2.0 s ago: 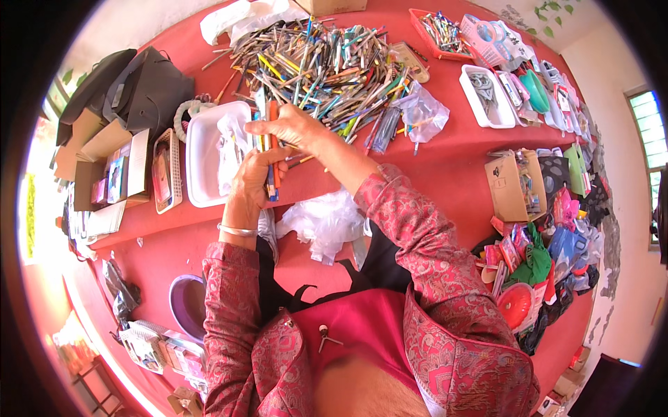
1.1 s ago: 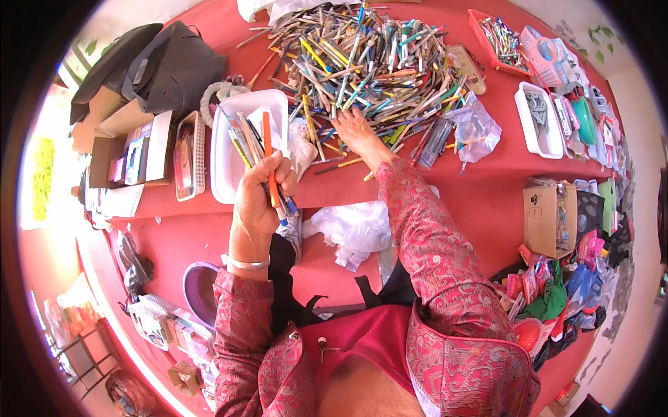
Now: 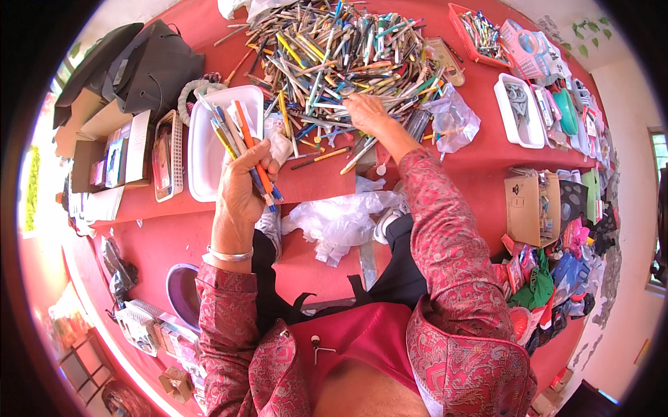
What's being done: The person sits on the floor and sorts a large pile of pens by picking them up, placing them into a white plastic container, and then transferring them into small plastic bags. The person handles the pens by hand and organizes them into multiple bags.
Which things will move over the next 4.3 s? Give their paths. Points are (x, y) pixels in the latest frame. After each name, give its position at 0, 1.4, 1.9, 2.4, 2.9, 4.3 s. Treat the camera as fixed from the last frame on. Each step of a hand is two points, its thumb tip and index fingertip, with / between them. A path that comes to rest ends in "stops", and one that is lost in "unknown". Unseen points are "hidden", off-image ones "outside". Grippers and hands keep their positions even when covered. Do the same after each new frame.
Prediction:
bundle of assorted pens: (243, 149) (278, 156) (281, 139) (311, 166) (313, 162) (310, 172)
handful of grey and white pens: hidden (440, 80) (358, 113) (347, 140) hidden hidden
left hand: (265, 143)/(262, 148) (290, 143)/(302, 141) (312, 163)/(319, 141) (329, 179)/(334, 163) (322, 169)/(339, 157) (317, 192)/(343, 169)
right hand: (354, 109)/(351, 105) (439, 55)/(439, 54) (356, 124)/(343, 120) (319, 124)/(312, 115) (293, 130)/(300, 113) (305, 111)/(316, 93)

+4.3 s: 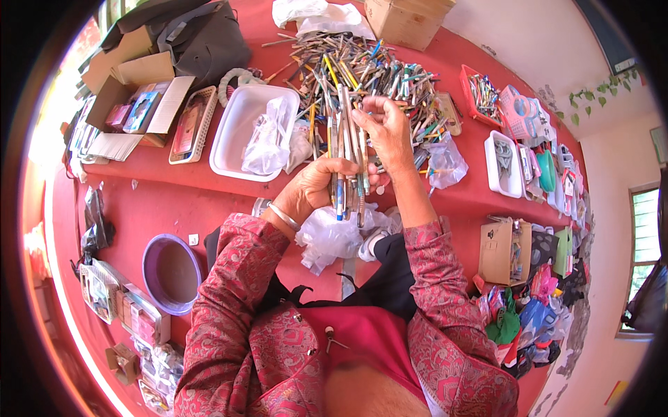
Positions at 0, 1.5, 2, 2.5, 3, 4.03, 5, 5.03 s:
bundle of assorted pens: (348, 156) (332, 145) (325, 143) (380, 150) (376, 148) (353, 140) (268, 156) (267, 154)
small translucent plastic bag: (267, 139) (267, 139) (267, 139) (267, 139) (267, 139) (271, 125) (256, 115) (255, 114)
left hand: (355, 167)/(372, 160) (360, 160)/(350, 134) (335, 154)/(344, 146) (335, 139)/(365, 155) (340, 150)/(359, 149) (270, 144)/(263, 142) (249, 158)/(250, 151) (247, 160)/(249, 153)
right hand: (357, 112)/(364, 104) (358, 141)/(341, 132) (378, 130)/(348, 141) (378, 138)/(382, 115) (379, 123)/(388, 114) (355, 117)/(353, 119) (254, 136)/(252, 145) (254, 133)/(253, 140)

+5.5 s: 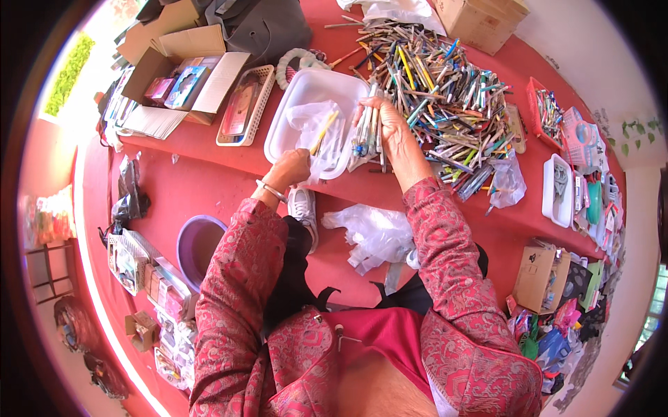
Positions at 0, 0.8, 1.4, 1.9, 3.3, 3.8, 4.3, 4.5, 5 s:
bundle of assorted pens: (367, 127) (296, 105) (369, 78) (373, 105) (342, 104) (325, 106) (325, 125) (327, 126) (340, 124)
small translucent plastic bag: (316, 130) (335, 116) (322, 116) (322, 135) (330, 148) (355, 136) (316, 138) (323, 149) (325, 169)
left hand: (300, 170)/(305, 162) (318, 177)/(333, 158) (260, 132)/(262, 129) (267, 135)/(270, 131) (317, 163)/(302, 126) (315, 159)/(295, 127) (301, 148)/(294, 124) (313, 145)/(308, 132) (328, 148)/(324, 145)
right hand: (362, 100)/(359, 103) (292, 120)/(298, 115) (356, 65)/(356, 61) (366, 92)/(367, 91) (337, 89)/(345, 84) (307, 113)/(319, 107) (311, 123)/(319, 119) (321, 119)/(329, 110) (329, 132)/(319, 127)

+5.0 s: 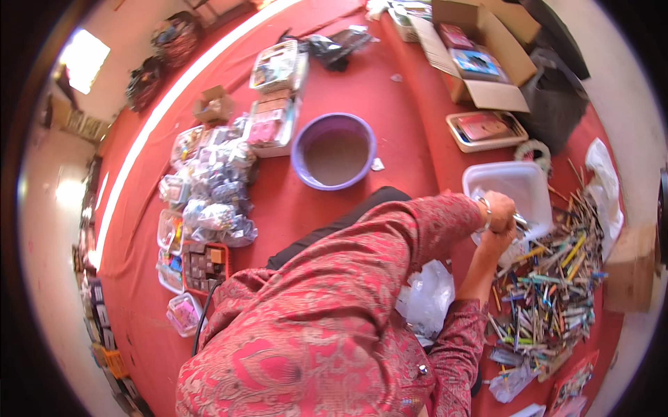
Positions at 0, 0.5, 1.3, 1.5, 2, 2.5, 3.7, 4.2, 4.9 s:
bundle of assorted pens: (517, 221) (511, 205) (506, 184) (505, 183) (501, 175) (504, 201) (500, 201) (506, 210) (528, 223)
small translucent plastic bag: (488, 231) (514, 230) (509, 221) (513, 222) (498, 215) (512, 219) (498, 205) (504, 212) (545, 224)
left hand: (497, 222)/(496, 217) (500, 215)/(506, 199) (496, 199)/(489, 184) (493, 198)/(489, 185) (490, 192)/(486, 182) (491, 201)/(491, 192) (485, 164)/(485, 163) (499, 159)/(503, 154) (563, 192)/(580, 173)
right hand: (505, 214)/(504, 204) (504, 202)/(512, 192) (497, 204)/(516, 186) (500, 209)/(514, 189) (510, 233)/(514, 234) (534, 217)/(532, 218) (538, 233)/(537, 235) (543, 237)/(544, 238) (573, 195)/(569, 203)

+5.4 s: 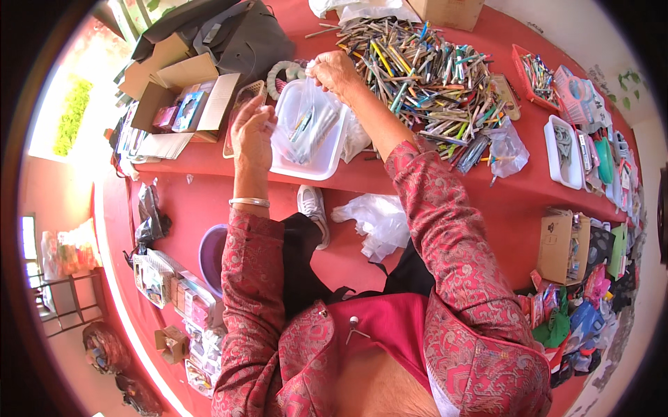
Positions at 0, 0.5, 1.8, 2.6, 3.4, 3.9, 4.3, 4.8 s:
small translucent plastic bag: (310, 123) (324, 122) (335, 108) stops
small bunch of purple and blue pens: hidden hidden hidden (404, 135) (424, 133) (390, 151) (386, 160) (377, 155)
left hand: (265, 110)/(264, 98) (286, 132)/(282, 125) (357, 127)/(347, 107) (360, 124)/(354, 106) (364, 123)/(361, 111) stops
right hand: (309, 73)/(312, 77) (327, 87)/(325, 89) (370, 133)/(373, 135) (395, 137)/(396, 137) (418, 136)/(419, 140) (397, 153)/(398, 154) (392, 160)/(391, 154) (393, 161)/(394, 160)

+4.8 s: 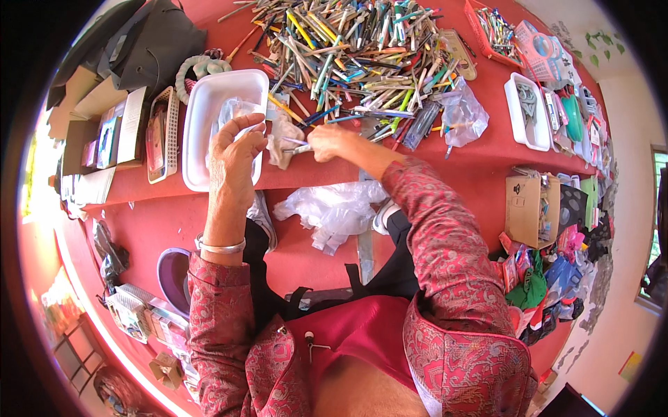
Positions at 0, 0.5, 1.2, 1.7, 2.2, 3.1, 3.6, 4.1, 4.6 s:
crumpled off-white cloth: (284, 142) (286, 147) (299, 140) (293, 142) (292, 109) (276, 119) stops
small bunch of purple and blue pens: (305, 146) (326, 142) (317, 127) (301, 117) (317, 96) (316, 118) (339, 88) (328, 175) (356, 111)
left hand: (258, 133)/(261, 116) (259, 126)/(263, 114) (272, 131)/(277, 123) (260, 130)/(264, 119) (256, 131)/(261, 120) (257, 128)/(264, 118) (254, 126)/(262, 117) stops
right hand: (325, 150)/(326, 147) (336, 155)/(343, 148) (325, 140)/(332, 139) (302, 133)/(310, 124) (303, 104)/(311, 108) (332, 128)/(328, 123) (354, 100)/(350, 94) (336, 167)/(336, 165) (367, 125)/(369, 116)

